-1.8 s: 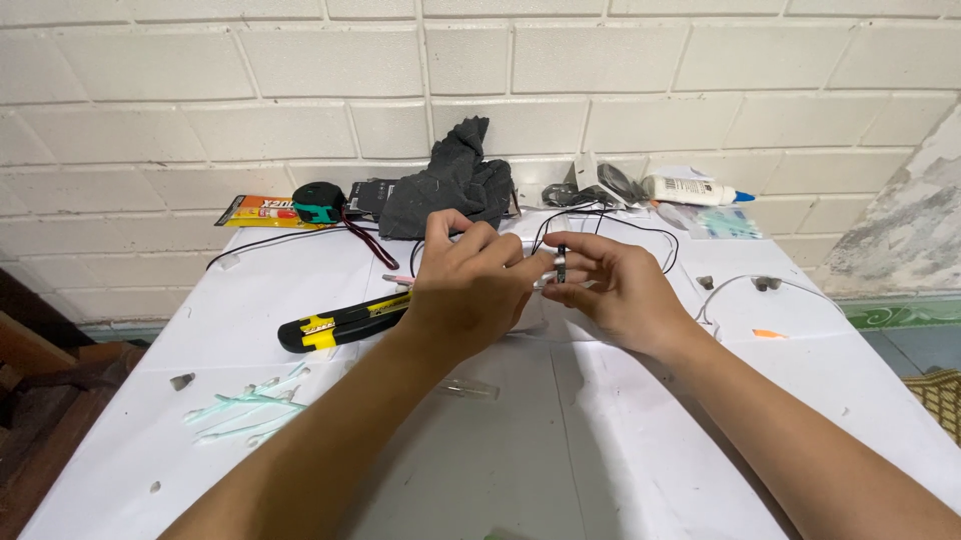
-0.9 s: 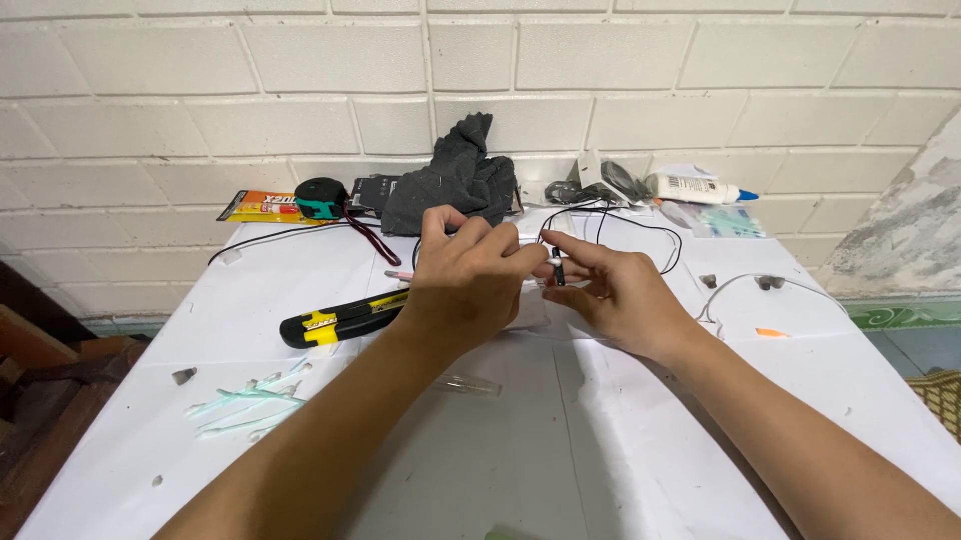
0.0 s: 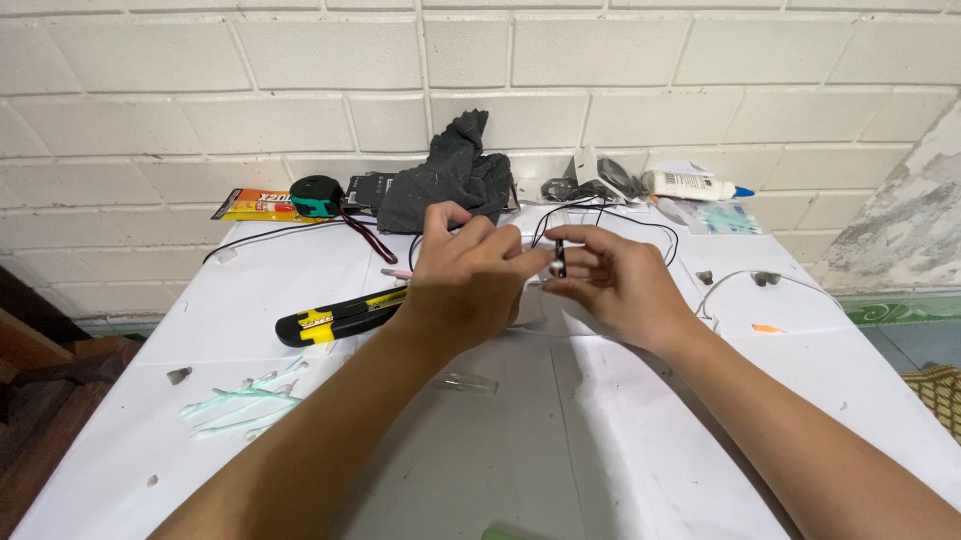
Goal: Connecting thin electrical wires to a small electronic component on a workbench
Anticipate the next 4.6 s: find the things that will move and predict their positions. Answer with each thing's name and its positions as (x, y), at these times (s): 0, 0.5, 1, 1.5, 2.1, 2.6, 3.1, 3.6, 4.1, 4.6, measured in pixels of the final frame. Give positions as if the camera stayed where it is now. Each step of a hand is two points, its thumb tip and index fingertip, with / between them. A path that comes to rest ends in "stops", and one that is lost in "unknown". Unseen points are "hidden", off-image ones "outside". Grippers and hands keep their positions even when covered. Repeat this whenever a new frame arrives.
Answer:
left hand: (521, 260)/(525, 274) (529, 267)/(534, 278) (528, 265)/(528, 279) (539, 260)/(524, 279) (527, 270)/(517, 284) (534, 277)/(525, 287) (531, 272)/(519, 285) (538, 272)/(519, 285) (541, 271)/(522, 283) (533, 260)/(521, 276)

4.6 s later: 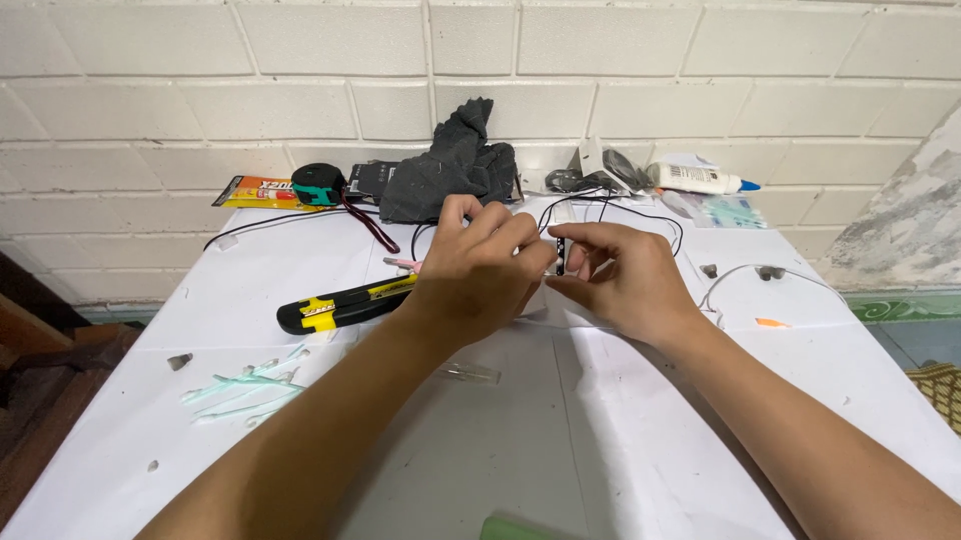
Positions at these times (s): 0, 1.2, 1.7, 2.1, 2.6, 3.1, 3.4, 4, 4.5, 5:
small black rectangular component: (560, 256) (559, 260) (557, 269) (558, 266) (555, 275) (556, 275) (559, 275) (562, 264) (561, 263) (552, 269)
cotton swab: hidden hidden hidden hidden (546, 257) (548, 261) (547, 262) (547, 264) (544, 256) (531, 245)
left hand: (537, 251)/(525, 267) (544, 264)/(528, 277) (545, 277)/(533, 283) (550, 289)/(545, 287) (556, 258)/(554, 266) (551, 265)/(551, 268) (550, 265)/(553, 266) (550, 277)/(549, 274) (551, 270)/(544, 266) (539, 253)/(537, 249)
right hand: (563, 283)/(556, 232) (562, 284)/(556, 233) (555, 293)/(550, 245) (559, 291)/(552, 243) (557, 295)/(545, 250) (555, 292)/(549, 246) (554, 291)/(548, 243) (552, 287)/(551, 237) (556, 288)/(550, 243) (549, 297)/(544, 248)

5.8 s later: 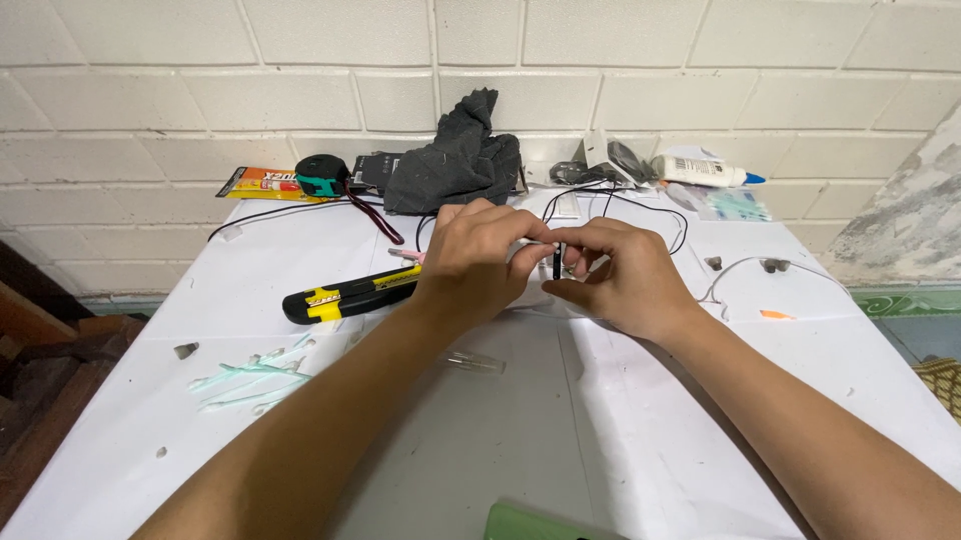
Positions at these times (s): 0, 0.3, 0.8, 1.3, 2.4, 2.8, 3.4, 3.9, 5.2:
right hand: (557, 290)/(552, 241) (552, 290)/(547, 239) (548, 297)/(546, 246) (543, 291)/(546, 215) (549, 287)/(553, 209) stops

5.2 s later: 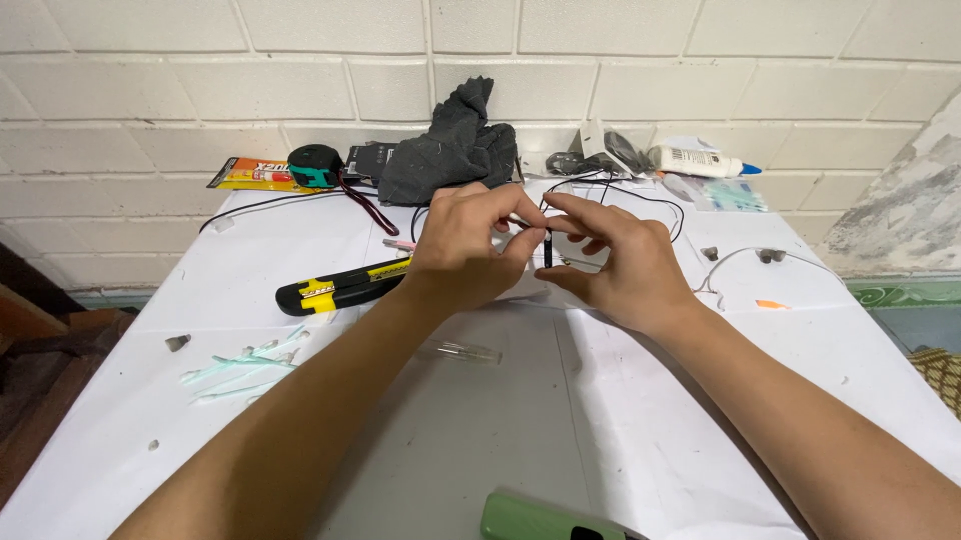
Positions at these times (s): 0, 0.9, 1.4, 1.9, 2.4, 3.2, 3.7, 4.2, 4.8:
small black rectangular component: (548, 249) (554, 240) (554, 240) (561, 240) (566, 240) (561, 244) (564, 243) (563, 243) (557, 249)
cotton swab: (522, 225) (528, 222) (528, 228) (541, 229) (549, 227) (534, 234) (547, 230) (553, 235) (552, 240)
right hand: (549, 278)/(549, 196) (555, 270)/(556, 189) (557, 270)/(558, 192) (563, 267)/(565, 195) (568, 268)/(568, 195) stops

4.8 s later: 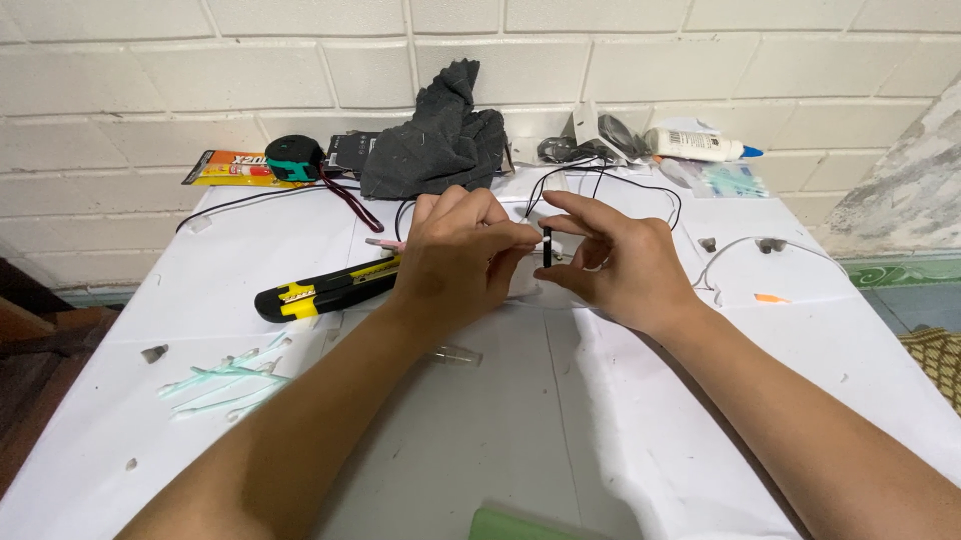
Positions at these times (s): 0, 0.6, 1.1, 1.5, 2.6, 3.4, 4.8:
small black rectangular component: (547, 247) (552, 238) (555, 233) (548, 243) (559, 227) (549, 244) (546, 245)
left hand: (522, 236)/(534, 242) (525, 239)/(540, 245) (532, 244)/(539, 248) (527, 230)/(526, 239) (534, 245)/(536, 250) (522, 224)/(523, 235) (517, 231)/(514, 237)

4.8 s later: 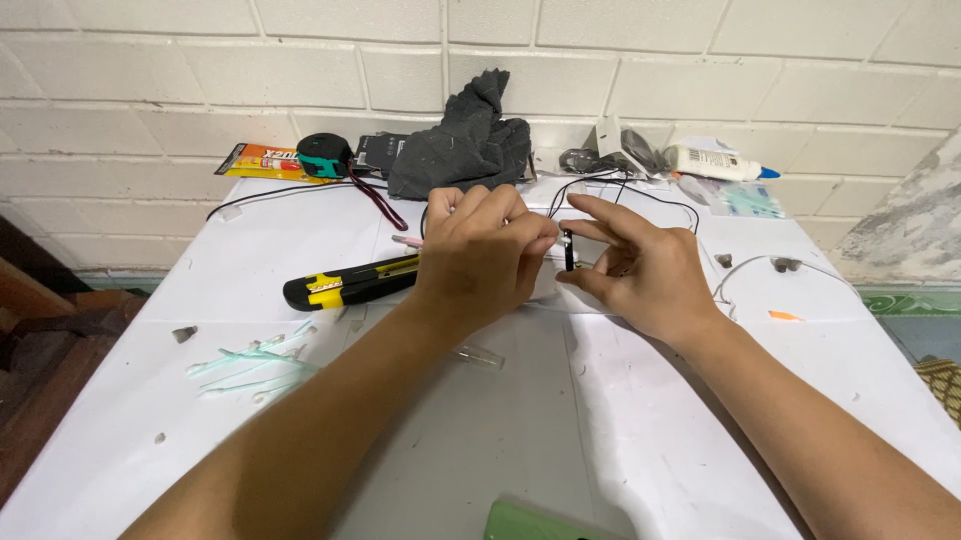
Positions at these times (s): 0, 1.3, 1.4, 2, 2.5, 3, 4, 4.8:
small black rectangular component: (569, 251) (572, 240) (571, 241) (584, 230) (595, 222) (587, 221) (596, 216) (586, 224)
cotton swab: (557, 237) (561, 229) (562, 229) (561, 214) (570, 225) (567, 223) (577, 232) (564, 237)
left hand: (543, 235)/(539, 241) (555, 228)/(531, 252) (555, 226)/(531, 250) (547, 207)/(543, 217) (553, 227)/(559, 228) (550, 222)/(550, 227) (559, 235)/(547, 252) (561, 238)/(572, 229)
right hand: (580, 280)/(572, 200) (584, 266)/(576, 199) (585, 270)/(573, 208) (592, 217)/(600, 200) (614, 195)/(596, 206) (603, 203)/(584, 209) (589, 239)/(588, 214) (579, 246)/(577, 223)

